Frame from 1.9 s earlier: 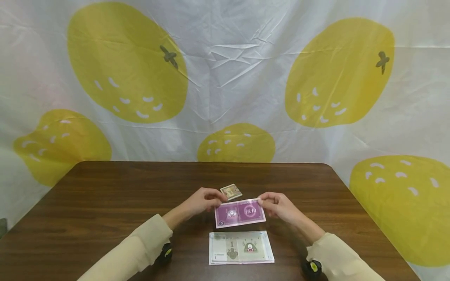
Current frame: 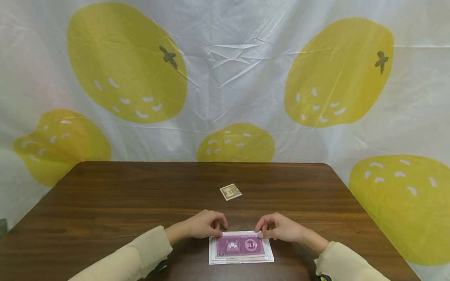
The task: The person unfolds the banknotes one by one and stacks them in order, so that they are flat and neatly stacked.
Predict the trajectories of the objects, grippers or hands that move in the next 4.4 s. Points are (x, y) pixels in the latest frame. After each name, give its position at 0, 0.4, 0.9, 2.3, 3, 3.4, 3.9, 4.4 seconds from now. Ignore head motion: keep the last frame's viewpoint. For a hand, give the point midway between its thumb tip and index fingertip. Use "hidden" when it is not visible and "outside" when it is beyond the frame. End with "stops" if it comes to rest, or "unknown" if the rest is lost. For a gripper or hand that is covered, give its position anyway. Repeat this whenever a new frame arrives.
small brown banknote: (231, 192) (231, 192) (231, 192) (231, 194) (233, 196) (234, 189) (233, 177) (236, 178)
left hand: (226, 227) (225, 214) (222, 193) (226, 189) (228, 192) (228, 188) (229, 181) (231, 183)
right hand: (258, 228) (257, 211) (252, 192) (242, 190) (243, 192) (242, 183) (245, 181) (247, 182)

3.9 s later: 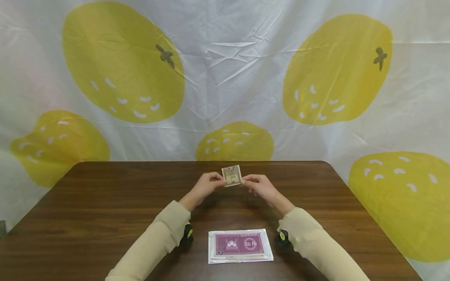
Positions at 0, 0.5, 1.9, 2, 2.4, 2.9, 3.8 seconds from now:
small brown banknote: (232, 176) (235, 177) (230, 179) (231, 180) (235, 193) (239, 209) (239, 240)
left hand: (228, 180) (230, 182) (227, 180) (227, 181) (226, 182) (229, 199) (227, 227)
right hand: (244, 179) (246, 181) (249, 181) (250, 181) (252, 184) (253, 197) (256, 225)

